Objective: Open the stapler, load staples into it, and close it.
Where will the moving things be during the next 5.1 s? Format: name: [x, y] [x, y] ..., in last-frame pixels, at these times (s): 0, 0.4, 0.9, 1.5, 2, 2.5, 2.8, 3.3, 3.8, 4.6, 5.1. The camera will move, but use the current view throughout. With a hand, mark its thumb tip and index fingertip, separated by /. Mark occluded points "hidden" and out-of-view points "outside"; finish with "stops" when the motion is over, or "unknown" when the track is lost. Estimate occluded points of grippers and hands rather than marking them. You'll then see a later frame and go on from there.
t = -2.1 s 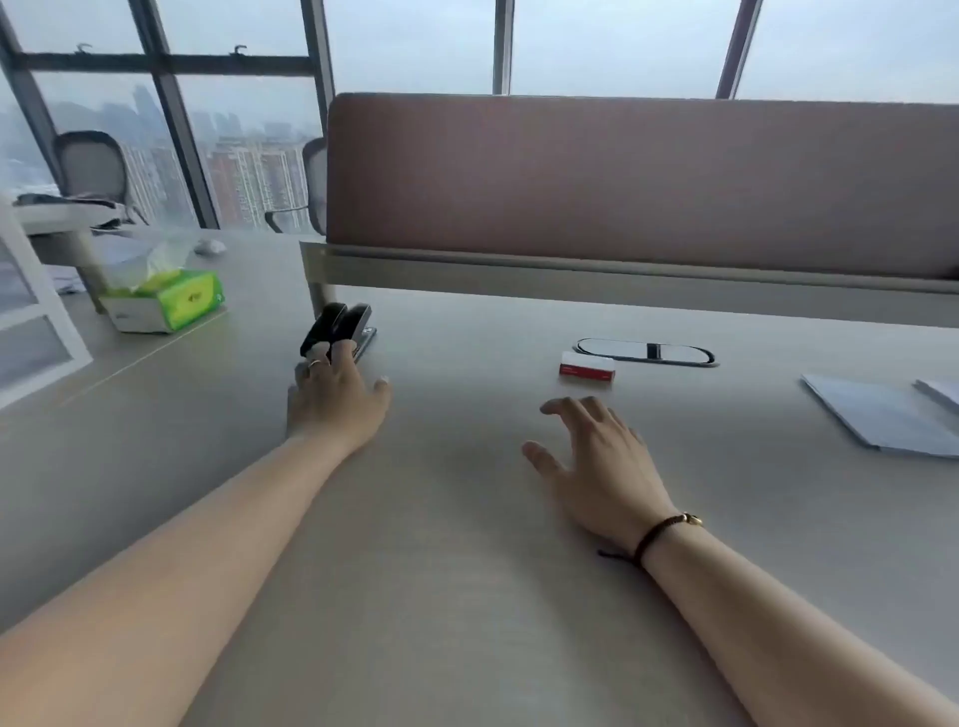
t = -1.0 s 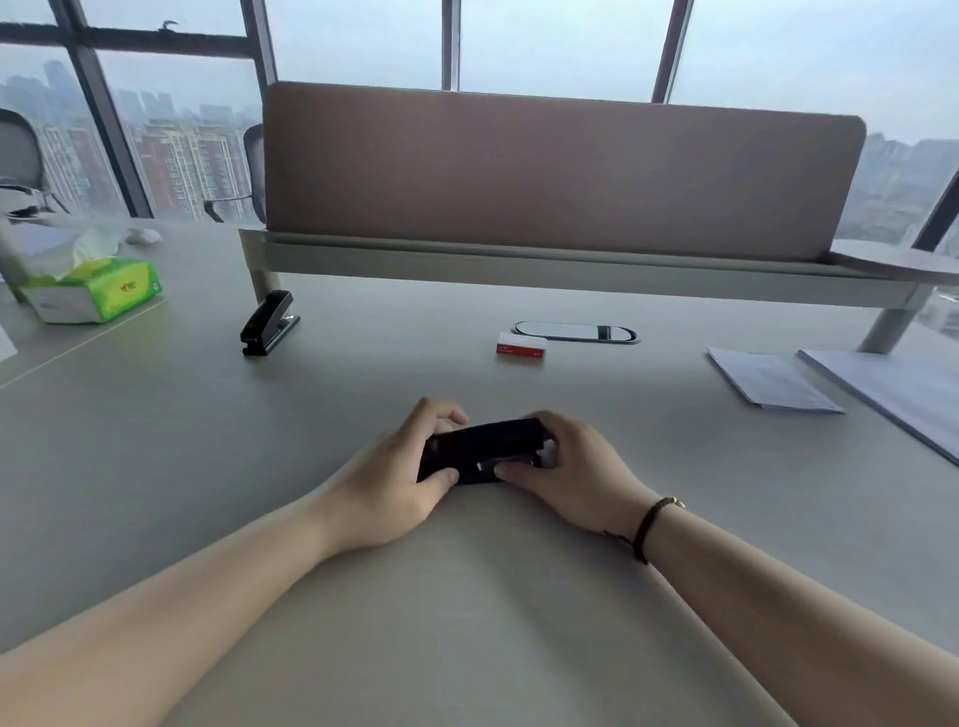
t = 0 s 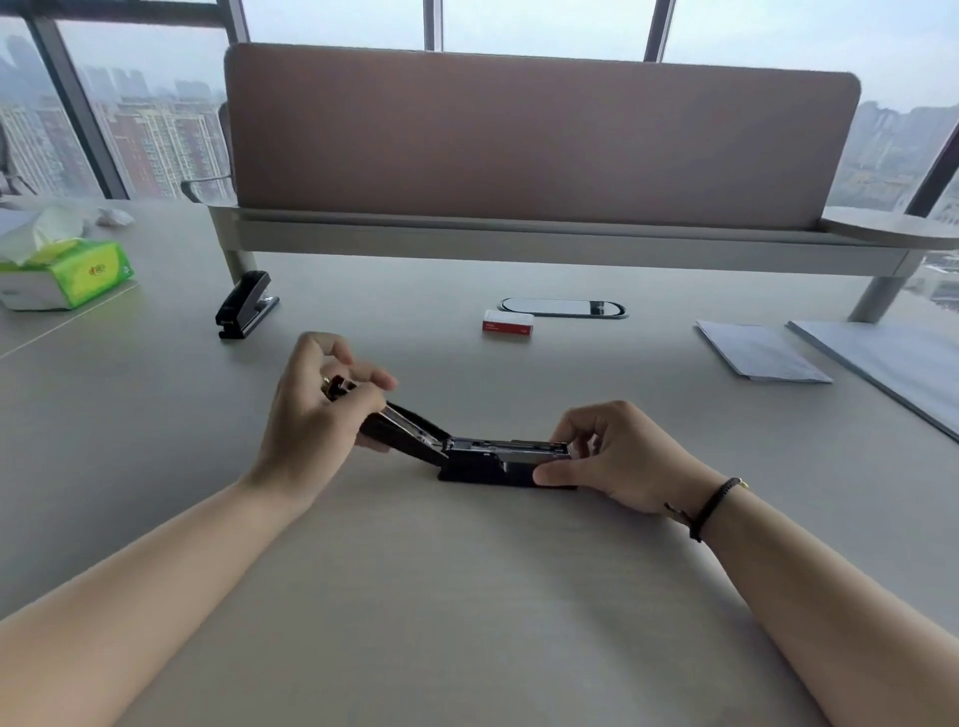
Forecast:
black stapler: [454, 453] [460, 461] [458, 469] [453, 482] stops
red and white staple box: [508, 322] [508, 322] [508, 322] [508, 322] [502, 365] [505, 369] stops
left hand: [375, 393]/[357, 367] [412, 434]/[407, 458] [414, 449]/[402, 470] [446, 347]/[448, 335] [487, 379]/[491, 344] [496, 385]/[504, 346] [492, 386]/[493, 356] [483, 363]/[480, 360] [480, 364]/[481, 359] [474, 349]/[474, 348] [484, 353]/[485, 349]
right hand: [531, 477]/[554, 466] [544, 478]/[562, 467] [542, 487]/[560, 473] [512, 336]/[539, 312] [495, 372]/[501, 356] [503, 389]/[502, 339] [507, 382]/[505, 351] [515, 380]/[512, 351] [513, 378]/[509, 350] [512, 380]/[510, 353] [506, 381]/[504, 357]

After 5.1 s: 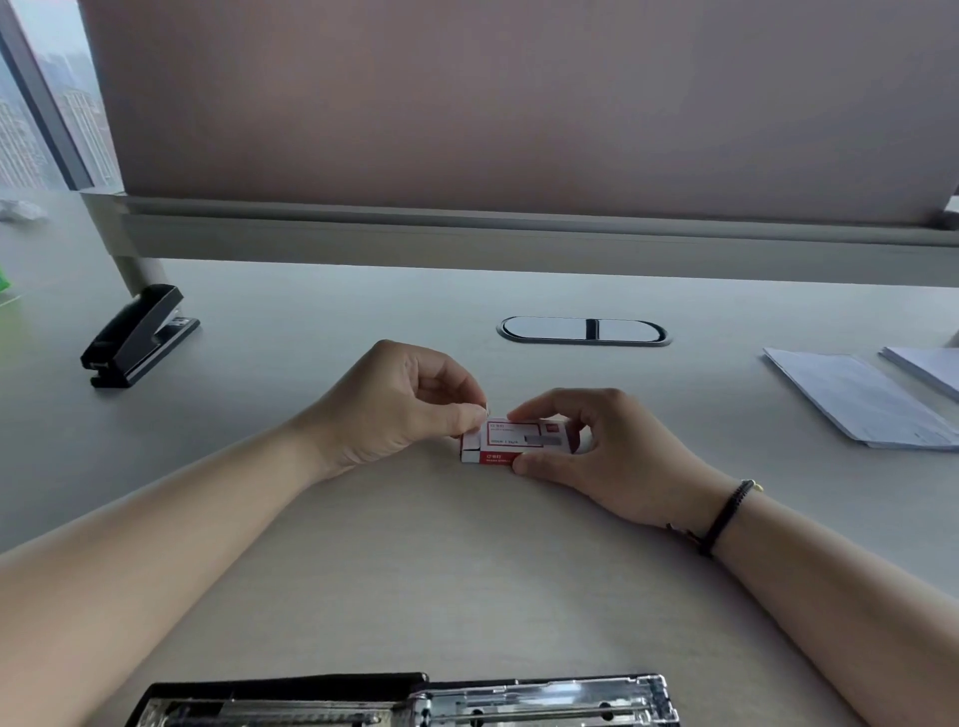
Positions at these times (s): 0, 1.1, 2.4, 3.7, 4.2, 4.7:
black stapler: [408, 703] [408, 703] [408, 703] [507, 707] [510, 713] outside
red and white staple box: [517, 441] [527, 464] stops
small strip of staples: hidden [568, 611] [596, 627] [645, 712] hidden hidden
left hand: [479, 418]/[480, 409] [593, 655]/[587, 622] [601, 623]/[590, 592] outside/[563, 696] outside/[559, 697] outside/[418, 704]
right hand: [513, 461]/[509, 419] [573, 616]/[578, 585] [596, 648]/[596, 617] outside/[636, 705] outside outside/[597, 704]

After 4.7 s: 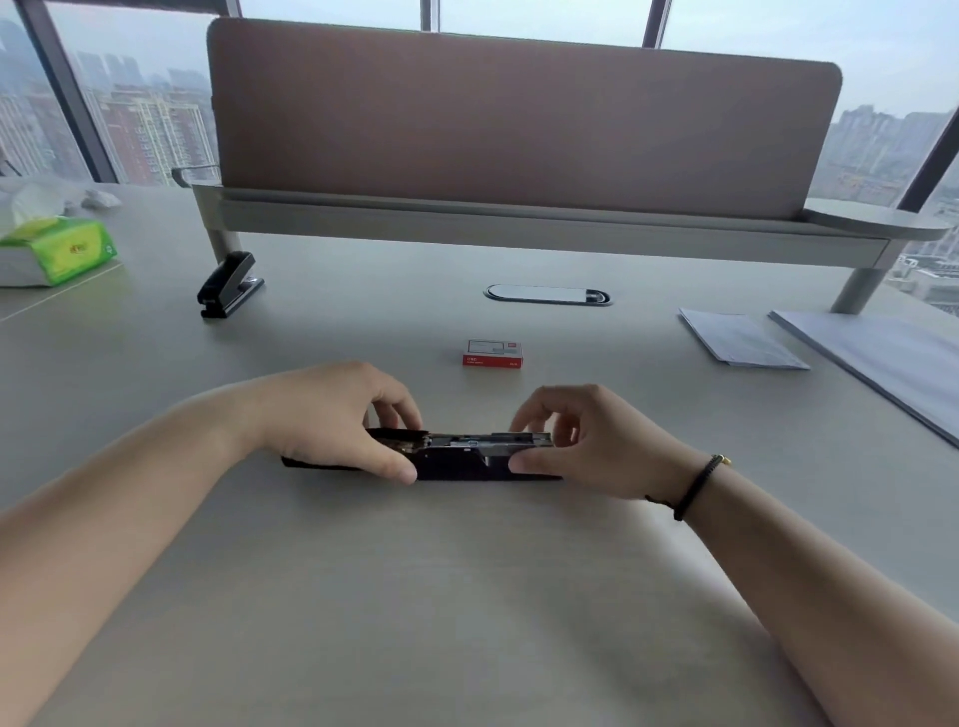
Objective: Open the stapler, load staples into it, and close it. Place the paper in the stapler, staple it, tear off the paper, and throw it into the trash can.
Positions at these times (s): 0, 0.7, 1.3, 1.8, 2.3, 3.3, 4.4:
black stapler: [437, 454] [443, 447] [492, 436] [493, 441] stops
small white sheet of paper: [742, 340] [742, 340] [742, 340] [742, 340] [742, 340] [741, 319] [696, 268]
left hand: [422, 479]/[427, 440] [438, 377]/[394, 357] [493, 454]/[486, 433] [492, 456]/[489, 434] [510, 395]/[501, 391] [689, 318]/[703, 320] [667, 282]/[666, 275]
right hand: [508, 464]/[516, 440] [499, 465]/[523, 453] [531, 392]/[536, 425] [529, 410]/[538, 429] [542, 371]/[537, 409] [714, 343]/[721, 346] [813, 282]/[756, 308]

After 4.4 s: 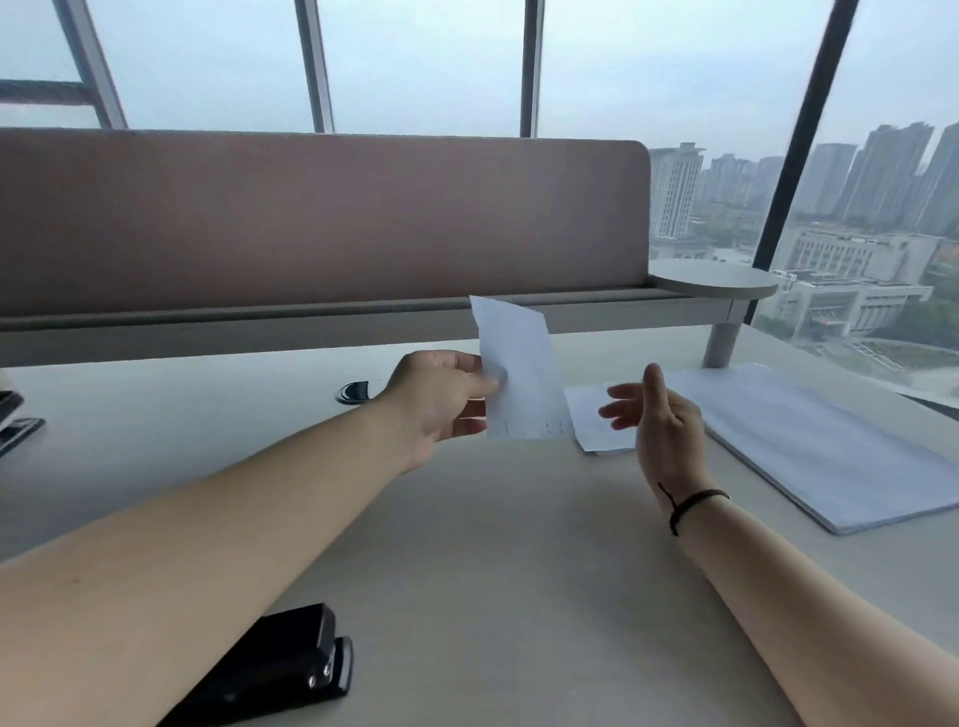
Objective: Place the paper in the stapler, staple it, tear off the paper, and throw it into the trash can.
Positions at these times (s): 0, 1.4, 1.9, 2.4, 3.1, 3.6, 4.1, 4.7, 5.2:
black stapler: [270, 667] [270, 667] [278, 673] [279, 675] [283, 685] [301, 683] [297, 688] [264, 693] outside
small white sheet of paper: [518, 372] [346, 600] [349, 602] [350, 602] [362, 610] [363, 609] [361, 608] [348, 593] [280, 589]
left hand: [496, 386]/[497, 377] [359, 529]/[316, 578] [376, 540]/[314, 589] [380, 547]/[317, 586] [381, 549]/[329, 599] [350, 547]/[345, 562] [356, 552]/[351, 573] [301, 507]/[306, 528] [263, 716]/[239, 627]
right hand: [651, 366]/[605, 396] [374, 664]/[389, 550] [371, 663]/[382, 521] [373, 662]/[388, 513] [369, 654]/[398, 502] [365, 644]/[395, 510] [340, 666]/[375, 532] [352, 660]/[377, 536] [343, 636]/[345, 504]

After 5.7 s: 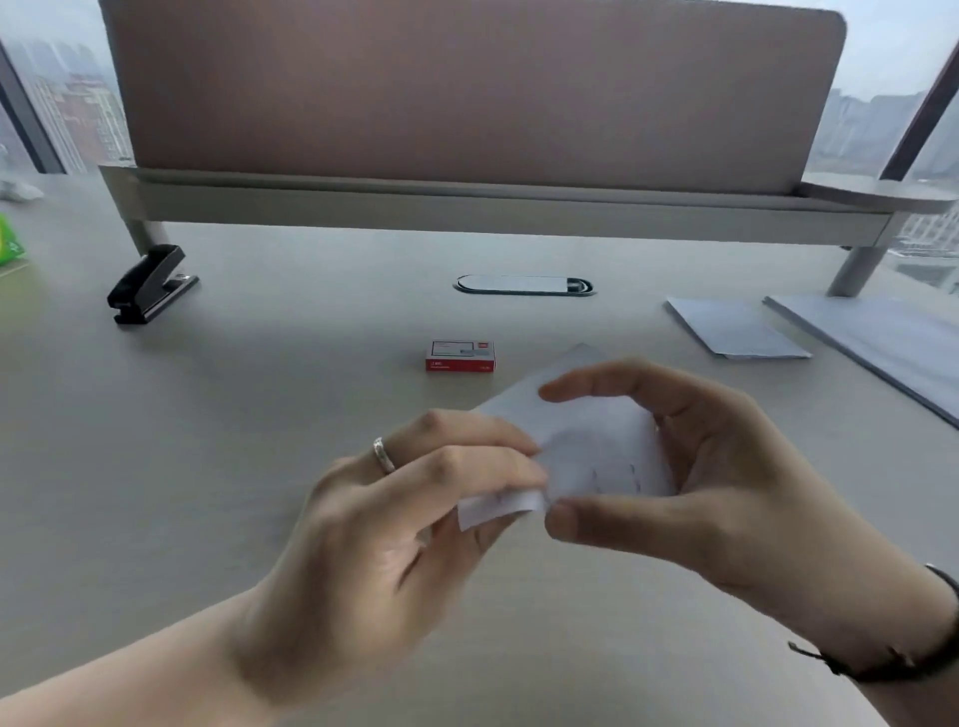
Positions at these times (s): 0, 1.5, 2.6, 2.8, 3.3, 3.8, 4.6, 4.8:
small white sheet of paper: [577, 438] [553, 604] [584, 475] [827, 503] hidden outside outside outside
left hand: [517, 478]/[540, 462] [539, 517]/[580, 532] [504, 424]/[524, 432] [623, 480]/[683, 487] outside outside outside unknown
right hand: [548, 553]/[537, 404] [578, 523]/[607, 554] [683, 412]/[680, 434] outside/[925, 491] unknown

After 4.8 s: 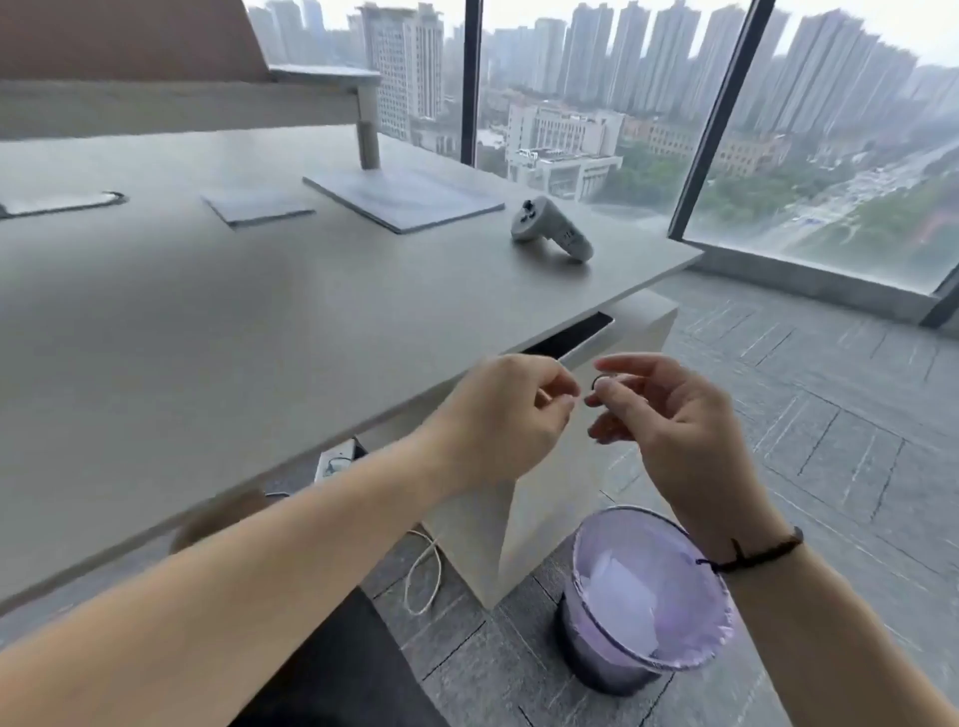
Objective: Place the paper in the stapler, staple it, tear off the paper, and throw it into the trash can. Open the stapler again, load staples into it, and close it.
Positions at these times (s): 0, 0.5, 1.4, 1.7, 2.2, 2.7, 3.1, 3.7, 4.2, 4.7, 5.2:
left hand: [569, 396]/[582, 396] outside outside outside outside outside outside outside outside outside outside
right hand: [601, 387]/[595, 371] outside outside outside outside outside outside outside outside outside outside

